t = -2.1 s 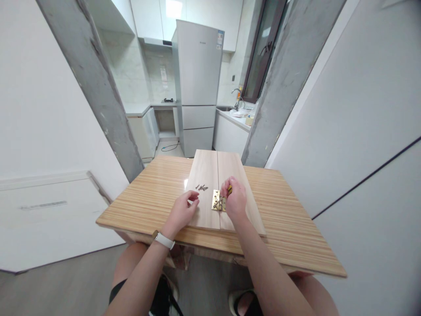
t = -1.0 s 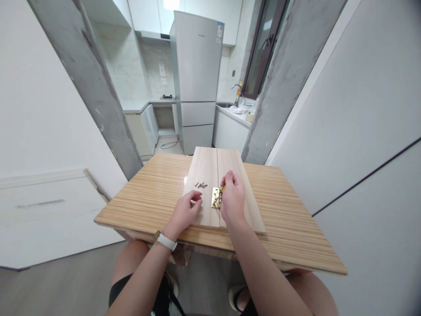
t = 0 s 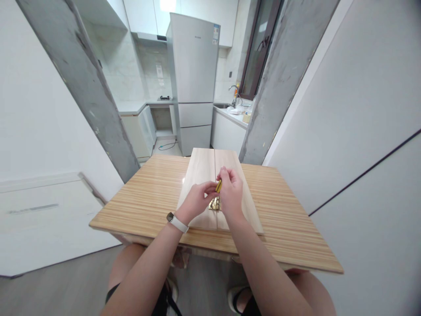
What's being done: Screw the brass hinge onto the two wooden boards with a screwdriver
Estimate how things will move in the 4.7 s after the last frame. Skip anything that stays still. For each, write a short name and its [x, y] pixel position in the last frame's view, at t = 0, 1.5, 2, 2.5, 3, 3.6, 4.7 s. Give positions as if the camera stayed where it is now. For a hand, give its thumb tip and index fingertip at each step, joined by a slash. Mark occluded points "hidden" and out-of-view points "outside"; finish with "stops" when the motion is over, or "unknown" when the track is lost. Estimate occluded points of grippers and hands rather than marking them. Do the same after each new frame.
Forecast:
right hand: [222, 168]/[219, 180] [210, 162]/[221, 179] [212, 171]/[213, 178] [210, 165]/[221, 179] [210, 172]/[212, 176] [206, 169]/[221, 182] [206, 169]/[222, 181]

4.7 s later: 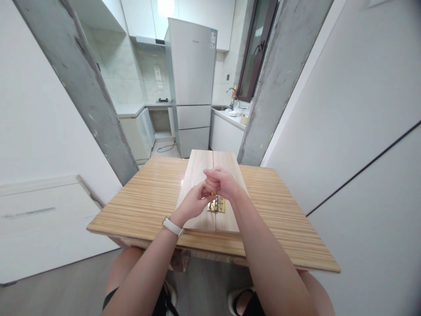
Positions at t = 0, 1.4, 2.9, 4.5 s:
left hand: [218, 197]/[218, 191] [214, 195]/[216, 189] [211, 190]/[214, 189] [215, 195]/[211, 182]
right hand: [204, 170]/[220, 182] [208, 171]/[210, 178] [205, 177]/[208, 181] [208, 163]/[216, 181]

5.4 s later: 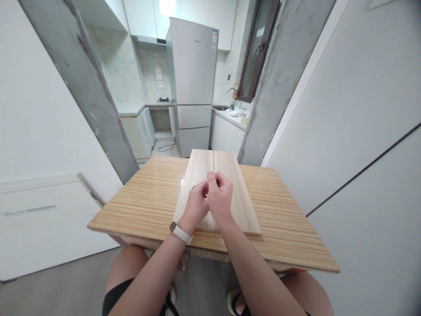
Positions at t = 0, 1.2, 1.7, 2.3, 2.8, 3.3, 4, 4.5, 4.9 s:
yellow and black screwdriver: hidden hidden [215, 190] [214, 182] [212, 186] [214, 185] [215, 181] [218, 185] [226, 183]
left hand: [213, 194]/[214, 191] [214, 190]/[215, 187] [216, 192]/[214, 179] [214, 190]/[215, 186] [215, 192]/[214, 181] [214, 189]/[217, 189] [215, 194]/[214, 184] [213, 205]/[216, 196] [211, 205]/[215, 206]
right hand: [209, 173]/[212, 188] [209, 170]/[211, 181] [206, 168]/[213, 181] [207, 173]/[210, 179] [204, 166]/[209, 181] [204, 178]/[209, 180] [206, 174]/[210, 177] [213, 187]/[214, 177] [222, 185]/[222, 175]

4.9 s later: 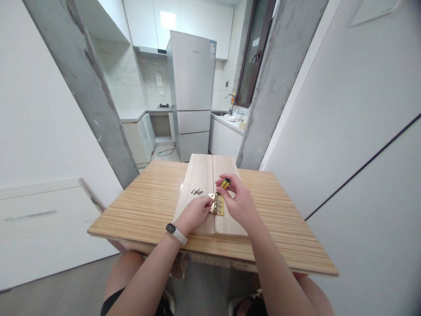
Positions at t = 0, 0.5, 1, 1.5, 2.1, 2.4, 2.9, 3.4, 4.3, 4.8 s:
yellow and black screwdriver: [224, 186] [251, 213] [251, 201] [233, 199] [229, 199] [228, 199] [225, 197] stops
small dark screw: [212, 204] [190, 189] [194, 191] stops
left hand: [210, 208]/[214, 209] [190, 186]/[189, 187] [192, 192]/[195, 192] [191, 209]/[193, 208] [191, 211]/[194, 210] [192, 210]/[195, 210] [208, 204]/[209, 200] [225, 202]/[228, 189] [225, 202]/[227, 196] [218, 205]/[224, 199]
right hand: [220, 188]/[220, 179] [251, 211]/[255, 204] [255, 197]/[257, 193] [239, 186]/[235, 197] [235, 186]/[230, 198] [230, 186]/[227, 198] [223, 179]/[220, 198] [223, 175]/[221, 189] [215, 177]/[225, 190] [221, 179]/[222, 196]

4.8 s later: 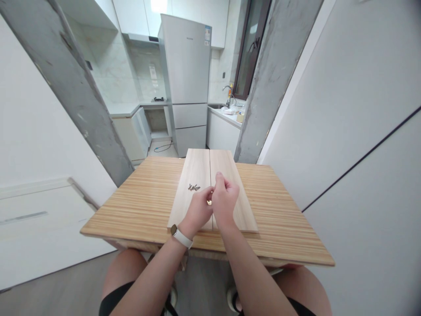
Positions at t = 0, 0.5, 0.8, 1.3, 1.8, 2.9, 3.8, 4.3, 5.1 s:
right hand: [218, 174]/[219, 192] [210, 173]/[220, 186] [219, 181]/[219, 193] [210, 176]/[225, 192] [219, 183]/[219, 196] [212, 182]/[213, 188] [212, 179]/[215, 186] [209, 175]/[221, 193] [216, 179]/[216, 195]

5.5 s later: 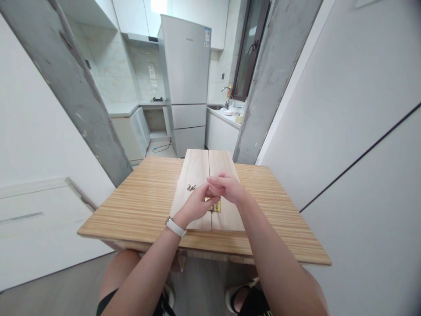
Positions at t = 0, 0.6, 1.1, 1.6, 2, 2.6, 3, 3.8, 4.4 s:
right hand: [207, 178]/[223, 191] [209, 181]/[213, 188] [208, 175]/[222, 188] [213, 181]/[215, 187] [210, 172]/[223, 189] [212, 180]/[214, 188] [206, 178]/[221, 194] [210, 173]/[219, 190] [214, 181]/[216, 181]

